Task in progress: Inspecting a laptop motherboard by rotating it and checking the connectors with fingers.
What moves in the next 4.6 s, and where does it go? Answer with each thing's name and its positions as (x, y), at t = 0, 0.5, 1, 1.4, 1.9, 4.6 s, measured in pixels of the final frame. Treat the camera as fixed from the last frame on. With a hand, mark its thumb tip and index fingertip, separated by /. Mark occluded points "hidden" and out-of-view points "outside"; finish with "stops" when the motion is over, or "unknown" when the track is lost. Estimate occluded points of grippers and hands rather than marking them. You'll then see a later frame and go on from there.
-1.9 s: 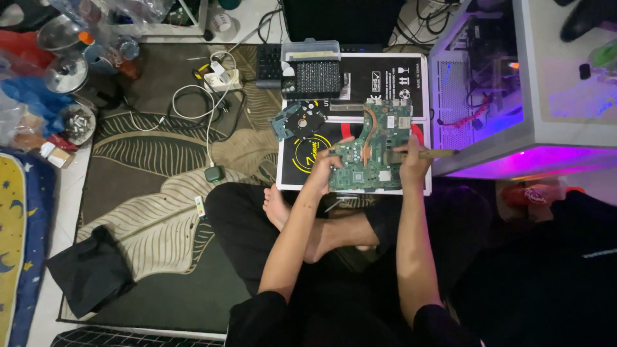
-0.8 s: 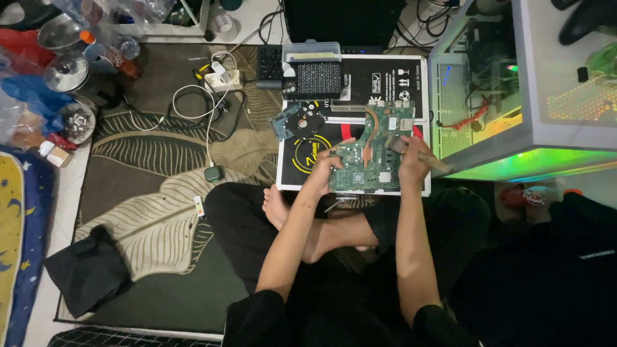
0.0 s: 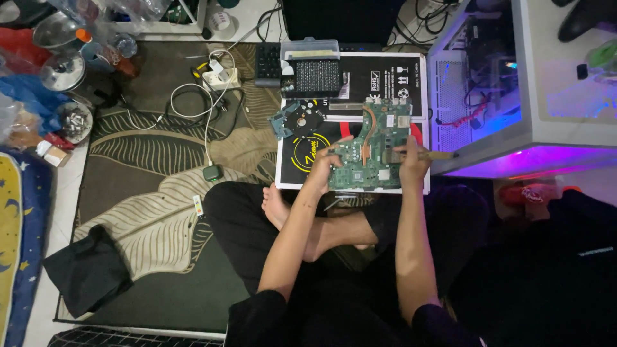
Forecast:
wooden-handled brush: (419, 155) (421, 156) (420, 155) (417, 153) (430, 169) hidden
right hand: (412, 138)/(396, 146) (416, 136)/(400, 143) (413, 136)/(401, 141) (412, 135)/(397, 138) (419, 159)/(414, 163) (455, 217)/(458, 234)

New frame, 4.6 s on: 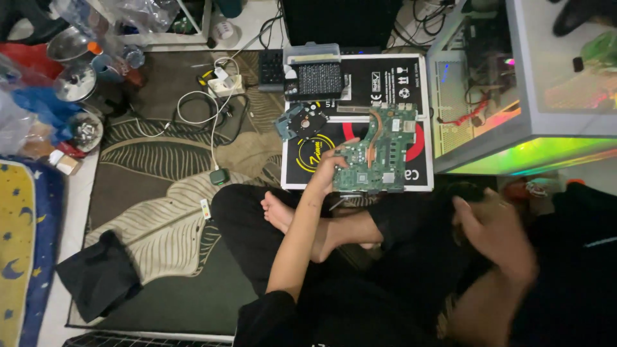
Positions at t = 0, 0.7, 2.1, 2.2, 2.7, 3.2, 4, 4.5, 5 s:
wooden-handled brush: hidden (435, 176) (404, 162) (400, 163) stops
left hand: (342, 168)/(358, 140) (345, 169)/(357, 141) (342, 163)/(353, 141) (342, 159)/(353, 141) (343, 145)/(350, 144) (337, 151)/(349, 136) stops
right hand: (460, 213)/(464, 230) (411, 172)/(409, 166) (394, 147)/(378, 157) (392, 149)/(377, 157) (391, 150)/(376, 158) (390, 149)/(377, 157) (392, 151)/(374, 160) stops

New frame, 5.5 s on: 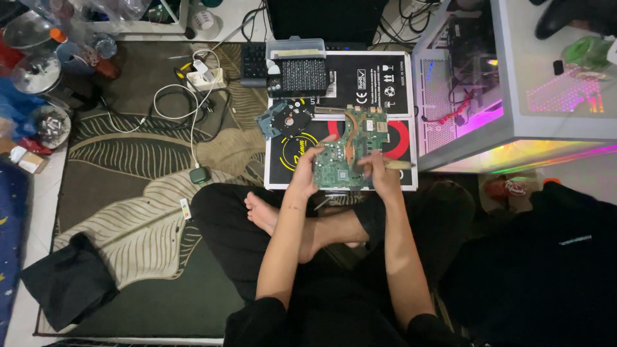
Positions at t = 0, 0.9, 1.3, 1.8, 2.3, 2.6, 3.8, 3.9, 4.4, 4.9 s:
wooden-handled brush: (384, 165) (382, 164) (385, 165) (384, 164) (378, 166) (377, 166) (384, 166) (385, 162) (394, 161) (393, 147)
left hand: (321, 149)/(333, 134) (322, 149)/(333, 134) (323, 148)/(334, 134) (323, 147)/(335, 133) (321, 147)/(333, 135) (316, 145)/(329, 135) (328, 137)/(340, 126) (325, 138)/(338, 126) (330, 140)/(343, 128) (334, 151)/(341, 142)
right hand: (374, 151)/(359, 160) (373, 149)/(358, 156) (373, 150)/(358, 158) (374, 150)/(360, 158) (370, 152)/(359, 156) (367, 154)/(355, 159) (376, 150)/(363, 151) (375, 149)/(362, 150) (386, 145)/(371, 150) (377, 138)/(370, 139)

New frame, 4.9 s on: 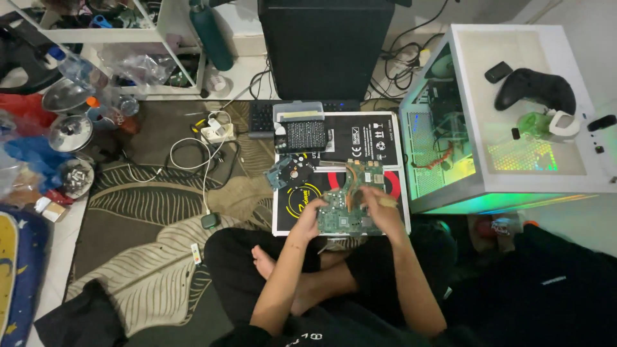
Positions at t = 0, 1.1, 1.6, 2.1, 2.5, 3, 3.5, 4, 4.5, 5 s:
wooden-handled brush: (378, 200) (382, 201) (364, 213) (356, 212) (360, 208) (349, 215) (354, 206) (354, 206) (358, 212) (365, 202)
right hand: (364, 192)/(359, 192) (363, 194)/(357, 196) (350, 206)/(344, 210) (341, 205)/(339, 207) (344, 203)/(339, 207) (336, 206)/(330, 207) (339, 199)/(333, 201) (339, 200)/(334, 202) (346, 200)/(341, 205) (349, 198)/(344, 201)

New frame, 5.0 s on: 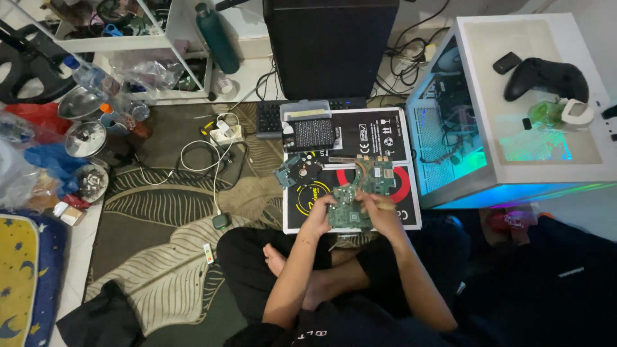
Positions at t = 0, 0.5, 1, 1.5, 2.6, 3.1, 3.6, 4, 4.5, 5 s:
wooden-handled brush: (377, 202) (368, 215) (376, 203) (371, 210) (372, 202) (364, 211) (373, 209) (369, 209) (363, 203) (363, 210)
right hand: (360, 199)/(355, 202) (354, 205)/(349, 208) (361, 199)/(353, 202) (358, 203)/(352, 204) (354, 197)/(348, 202) (354, 204)/(350, 206) (358, 205)/(352, 209) (352, 200)/(347, 206) stops

